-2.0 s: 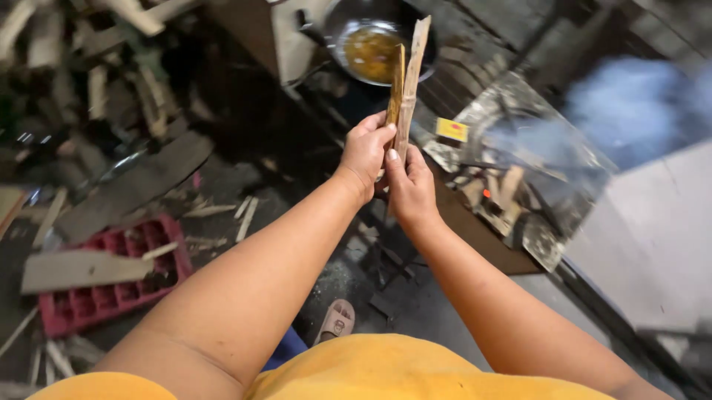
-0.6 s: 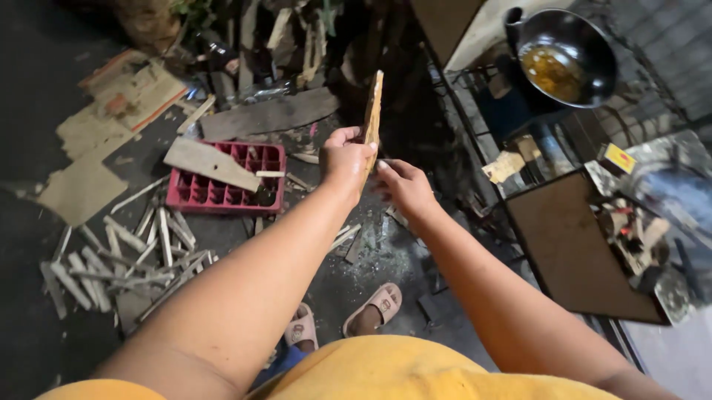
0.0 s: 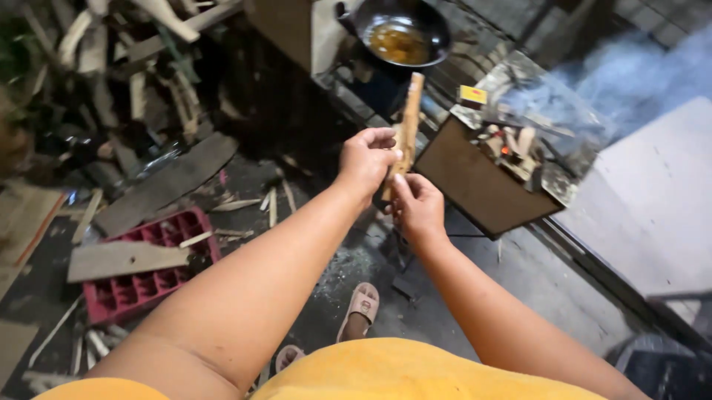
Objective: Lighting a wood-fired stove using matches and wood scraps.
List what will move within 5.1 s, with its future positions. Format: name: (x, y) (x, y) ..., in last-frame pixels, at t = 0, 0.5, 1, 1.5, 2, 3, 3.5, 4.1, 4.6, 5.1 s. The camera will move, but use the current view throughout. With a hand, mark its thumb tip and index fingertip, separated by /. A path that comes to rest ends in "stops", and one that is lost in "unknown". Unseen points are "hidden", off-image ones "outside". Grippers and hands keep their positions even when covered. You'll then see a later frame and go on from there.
flat yellow-brown wood strip: (407, 136) (544, 180) (560, 179) (557, 164) (569, 153) (577, 142) (566, 147) (561, 178) (548, 179) (556, 167)
left hand: (399, 152)/(395, 135) (492, 157)/(496, 132) (522, 156)/(525, 146) (526, 175)/(526, 177) (523, 154)/(530, 167) (545, 155)/(556, 163) (529, 149)/(533, 167) (525, 147)/(524, 163) (527, 141)/(519, 151) (526, 139)/(524, 145)
right hand: (398, 177)/(392, 186) (526, 193)/(513, 201) (549, 188)/(538, 196) (551, 173)/(540, 184) (560, 169)/(550, 180) (580, 158)/(569, 168) (564, 168)/(555, 179) (559, 202)/(551, 211) (547, 206)/(541, 215) (557, 190)/(549, 201)

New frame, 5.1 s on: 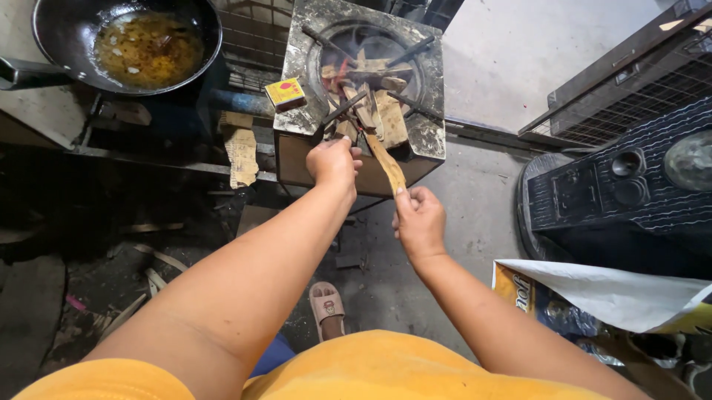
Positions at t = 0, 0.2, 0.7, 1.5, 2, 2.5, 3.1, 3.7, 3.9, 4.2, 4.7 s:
flat yellow-brown wood strip: (387, 164) (395, 157) (390, 158) (362, 173) (369, 163) (394, 156) (408, 149) (400, 147) (401, 149) (402, 149) (393, 130)
short pale pinkish kindling piece: (358, 108) (358, 108) (358, 108) (358, 108) (358, 108) (358, 108) (352, 109) (350, 112) (348, 112) (344, 111) (340, 108)
left hand: (348, 137)/(350, 142) (352, 136)/(353, 135) (368, 135)/(364, 134) (358, 154)/(340, 136) (362, 155)/(342, 133) (378, 138)/(377, 143) (361, 119)/(369, 129) (354, 125)/(364, 132) (352, 127)/(358, 130) (359, 135)/(365, 140) (358, 128)/(367, 136)
right hand: (400, 189)/(398, 203) (409, 184)/(408, 194) (405, 190)/(405, 200) (356, 197)/(361, 201) (367, 193)/(371, 195) (390, 195)/(394, 198) (407, 192)/(410, 195) (404, 190)/(405, 194) (406, 191)/(407, 195) (407, 189)/(408, 194) (408, 166)/(409, 173)

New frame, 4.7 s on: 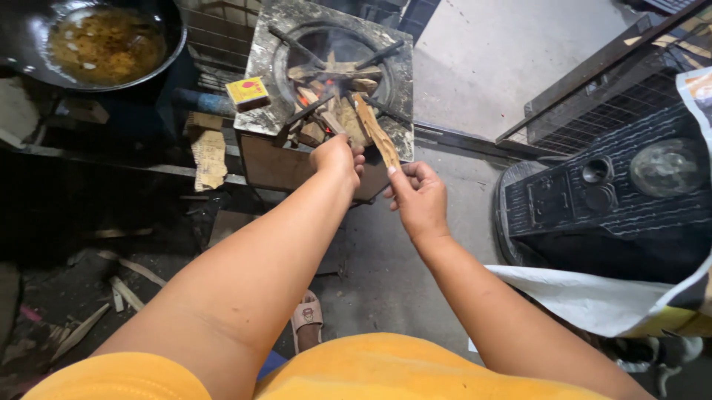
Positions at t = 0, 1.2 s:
short pale pinkish kindling piece: (324, 113) (347, 118)
left hand: (343, 134)/(352, 140) (330, 134)/(334, 134)
right hand: (392, 168)/(393, 175) (386, 150)/(394, 140)

